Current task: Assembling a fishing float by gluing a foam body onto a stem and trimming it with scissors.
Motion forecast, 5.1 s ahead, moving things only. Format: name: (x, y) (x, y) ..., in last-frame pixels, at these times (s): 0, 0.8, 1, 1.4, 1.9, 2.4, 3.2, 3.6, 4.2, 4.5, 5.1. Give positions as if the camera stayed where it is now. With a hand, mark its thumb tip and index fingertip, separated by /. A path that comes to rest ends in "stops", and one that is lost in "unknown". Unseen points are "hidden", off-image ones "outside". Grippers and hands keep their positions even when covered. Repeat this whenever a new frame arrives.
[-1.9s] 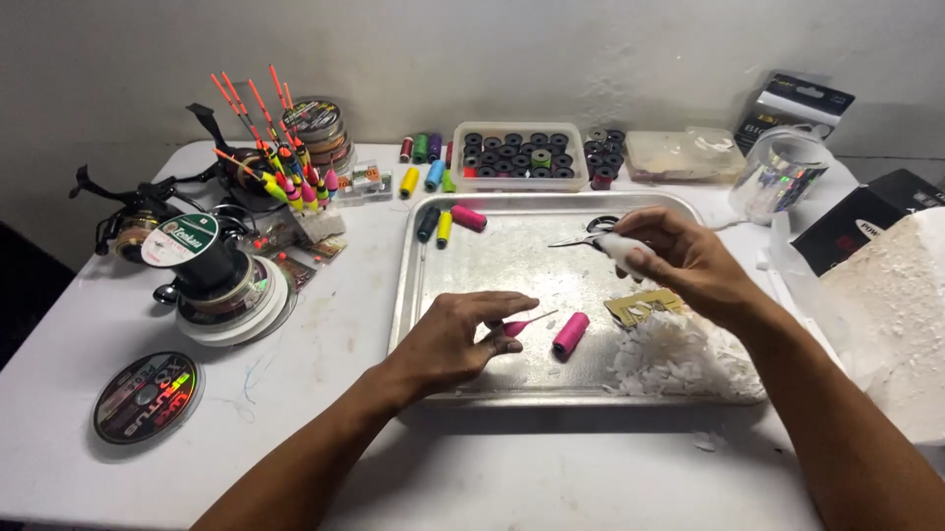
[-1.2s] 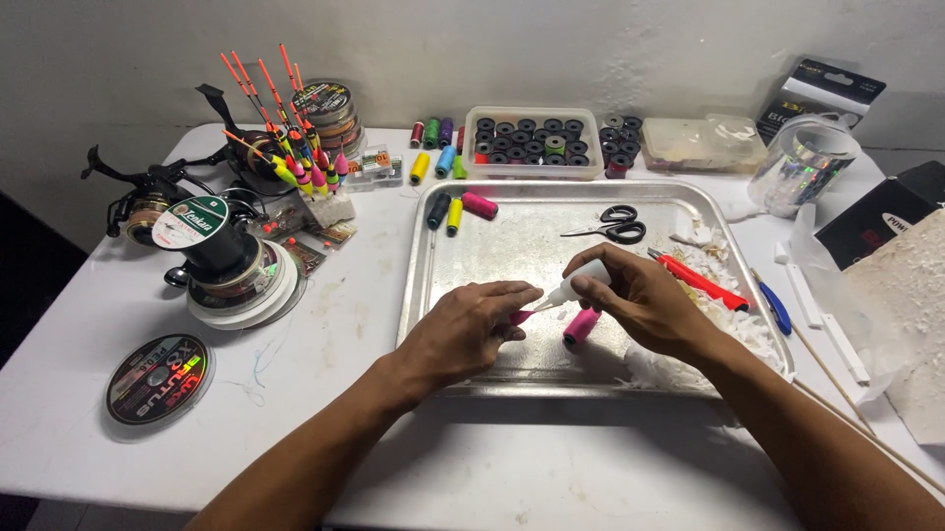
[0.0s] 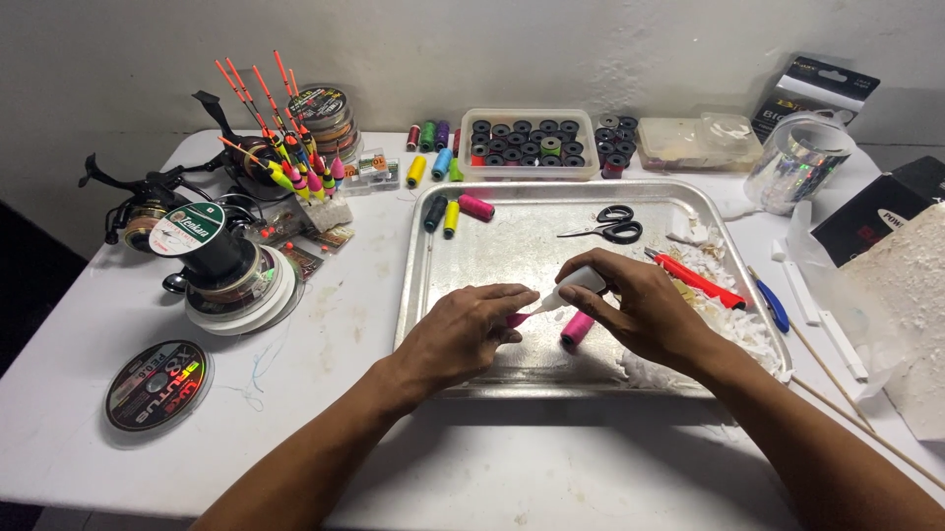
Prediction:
small white glue bottle: (577, 286) (588, 273) (621, 238) (773, 177) (771, 219) stops
black scissors: (607, 227) (607, 227) (607, 227) (607, 227) (607, 227) (607, 227) (613, 229) (609, 229) (635, 270) (636, 316) (613, 346)
left hand: (520, 336)/(536, 300) (521, 336)/(536, 300) (523, 340)/(539, 301) (529, 346)/(547, 297) (536, 343)/(555, 299) (535, 338)/(554, 296) (533, 341)/(547, 296) (525, 339)/(545, 293) (514, 341)/(549, 291) (512, 333)/(541, 277) (546, 326)/(549, 272)
right hand: (563, 293)/(560, 272) (586, 269)/(579, 259) (623, 238)/(610, 218) (762, 187)/(778, 165) (763, 217)/(785, 205) (765, 202)/(841, 145) (634, 230)/(623, 213) (642, 232)/(623, 212) (662, 290)/(624, 251) (656, 334)/(617, 302) (612, 336)/(581, 373)

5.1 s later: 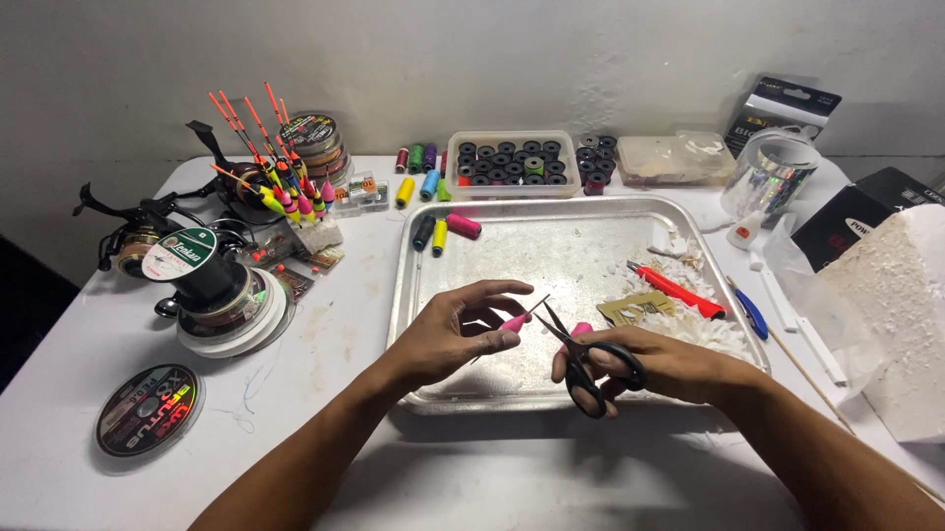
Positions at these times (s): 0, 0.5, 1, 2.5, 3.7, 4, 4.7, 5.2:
pink and white fishing float: (512, 324) (508, 331) (512, 333) (496, 300) (460, 262) (445, 252) (425, 235) (436, 239)
black scissors: (582, 357) (576, 368) (572, 368) (586, 332) (564, 257) stops
pink thread spool: (580, 330) (580, 330) (580, 330) (580, 330) (575, 345) (547, 270) (501, 213) (511, 216)
left hand: (523, 340)/(527, 287) (521, 350)/(530, 289) (522, 352)/(532, 297) (500, 306)/(506, 272) (458, 259)/(453, 223) (436, 248)/(416, 204) (420, 240)/(405, 198) (433, 243)/(433, 223)
right hand: (587, 348)/(560, 385) (594, 362)/(562, 401) (587, 363)/(554, 396) (577, 347)/(558, 328) (587, 356)/(564, 326) (550, 289)/(544, 273) (515, 216)/(511, 206) (450, 241)/(443, 236)

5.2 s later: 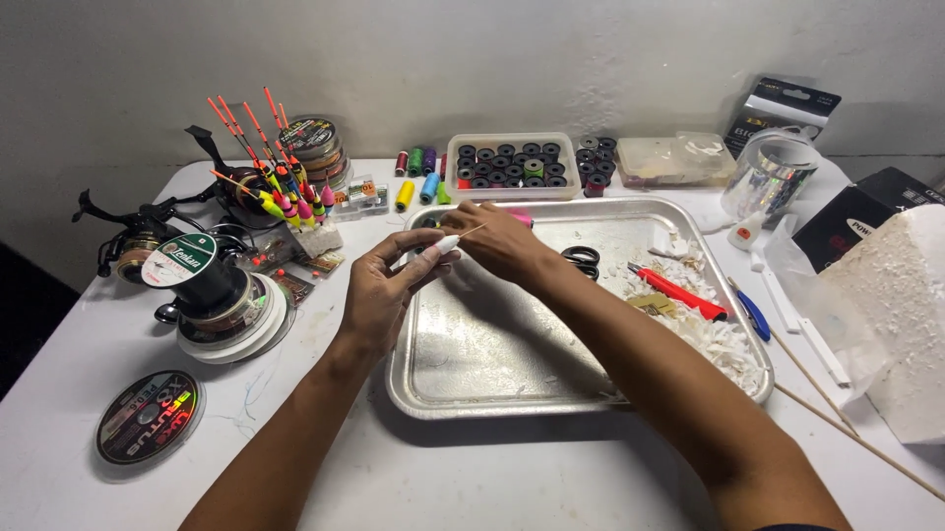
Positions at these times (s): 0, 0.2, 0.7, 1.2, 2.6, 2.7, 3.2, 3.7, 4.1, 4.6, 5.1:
pink and white fishing float: (443, 245) (444, 247) (511, 299) (514, 317) (531, 343) (532, 343) (586, 306) (577, 319) (575, 317) (573, 321) (570, 324)
yellow thread spool: hidden hidden hidden (500, 282) (506, 291) (506, 291) (506, 291) (511, 296) (419, 211) hidden hidden
left hand: (440, 249)/(440, 229) (449, 251)/(445, 229) (509, 299)/(514, 284) (525, 326)/(523, 300) (539, 354)/(539, 321) (539, 352)/(540, 319) (477, 301)/(485, 275) (500, 302)/(511, 288) (421, 230)/(413, 200) (384, 179)/(396, 171) (391, 192)/(402, 190)
right hand: (455, 246)/(448, 241) (440, 256)/(437, 250) (493, 305)/(479, 270) (515, 295)/(493, 262) (552, 362)/(543, 337) (556, 367)/(545, 343) (611, 331)/(605, 306) (604, 341)/(595, 314) (604, 342)/(593, 313) (601, 345)/(588, 320) (597, 345)/(586, 322)

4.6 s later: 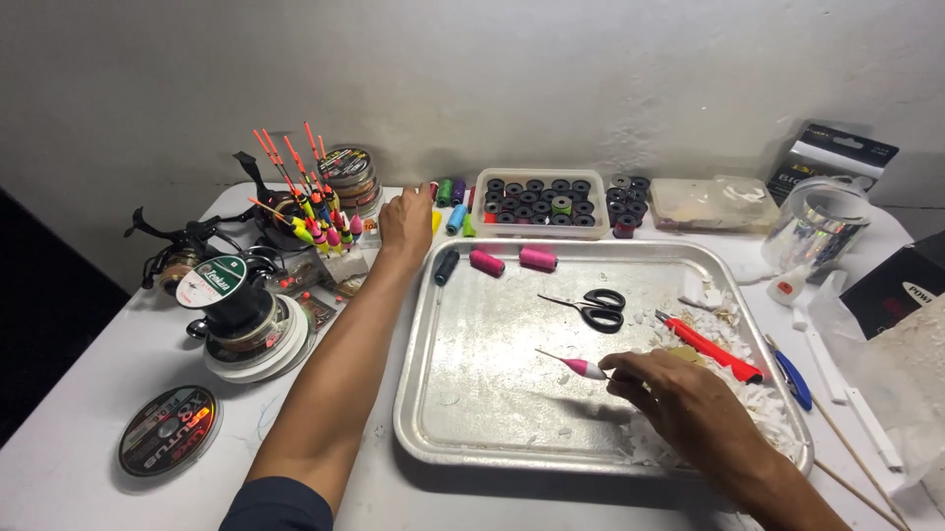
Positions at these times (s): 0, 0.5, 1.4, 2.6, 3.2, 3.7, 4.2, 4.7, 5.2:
pink and white fishing float: (586, 369) (582, 372) (574, 377) hidden (529, 383) stops
purple thread spool: (458, 189) (458, 189) (459, 193) (526, 338) (522, 338) (530, 350) (534, 351) (522, 343) (490, 321)
left hand: (411, 208)/(423, 200) (417, 220)/(428, 219) (448, 203)/(462, 181) (535, 379)/(531, 303) (528, 372)/(521, 312) (527, 379)/(534, 323) (535, 385)/(535, 321) (530, 375)/(527, 303) (491, 349)/(488, 279)
right hand: (616, 396)/(603, 368) (611, 396)/(601, 370) (602, 398)/(592, 370) (512, 364)/(527, 314) (558, 336)/(552, 343) (527, 367)/(532, 357) (550, 342)/(546, 344) (575, 324)/(568, 328) (669, 263)/(661, 266)

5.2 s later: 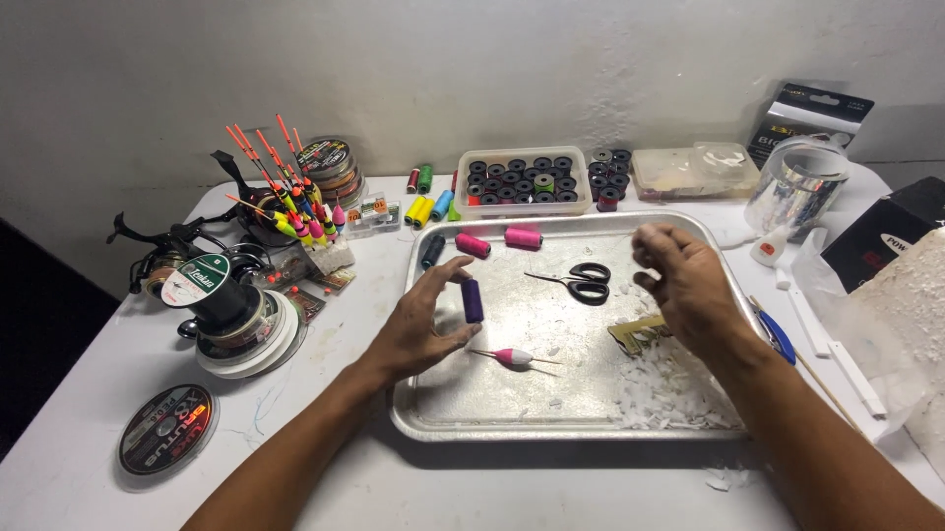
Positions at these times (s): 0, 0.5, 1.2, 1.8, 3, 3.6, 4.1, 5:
pink and white fishing float: (512, 357) (512, 357) (512, 357) (512, 357) (514, 347) (500, 337) (518, 344) (512, 331)
left hand: (476, 329)/(469, 259) (474, 329)/(477, 275) (524, 308)/(526, 302) (524, 319)/(530, 320) (517, 363)/(515, 341) (503, 348)/(498, 331) (521, 354)/(521, 334) (515, 348)/(517, 316)
right hand: (646, 231)/(639, 235) (613, 249)/(600, 258) (543, 296)/(534, 307) (525, 327)/(520, 302) (615, 246)/(605, 252) (687, 212)/(680, 220) (541, 333)/(541, 325) (543, 331)/(541, 322)

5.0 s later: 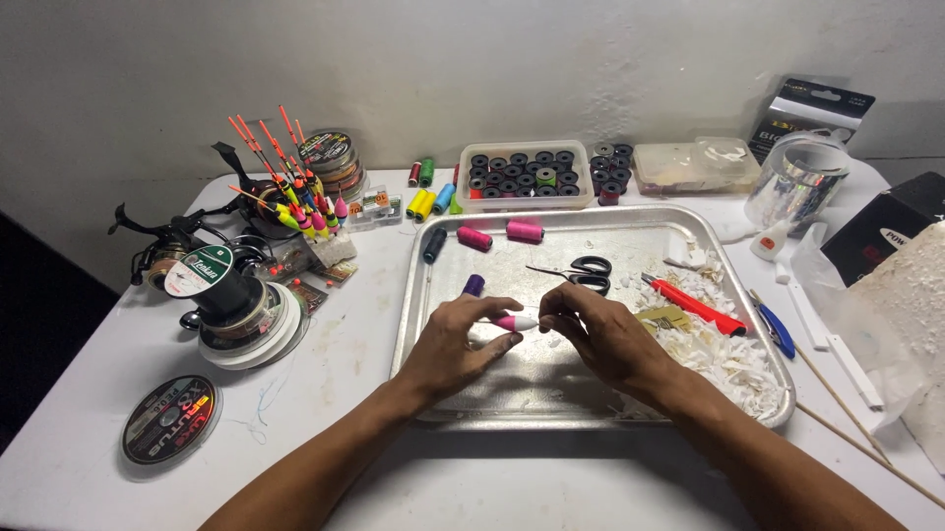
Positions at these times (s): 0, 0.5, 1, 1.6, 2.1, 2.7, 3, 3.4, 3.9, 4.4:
pink and white fishing float: (515, 323) (523, 333) (505, 333) (508, 335) (498, 334) (492, 330) (494, 329) (485, 318) (503, 339) (488, 320)
left hand: (518, 340)/(520, 308) (531, 342)/(529, 320) (528, 335)/(532, 320) (529, 330)/(533, 323) (522, 332)/(523, 326) (521, 336)/(522, 330) (519, 335)/(525, 328) (509, 320)/(517, 313) (528, 344)/(539, 340) (516, 322)/(520, 317)
right hand: (546, 323)/(544, 314) (543, 326)/(541, 321) (542, 315)/(541, 306) (540, 321)/(540, 316) (537, 322)/(539, 318) (537, 326)/(537, 321) (539, 322)/(538, 316) (525, 344)/(519, 340) (545, 320)/(539, 316) (521, 355)/(511, 351)

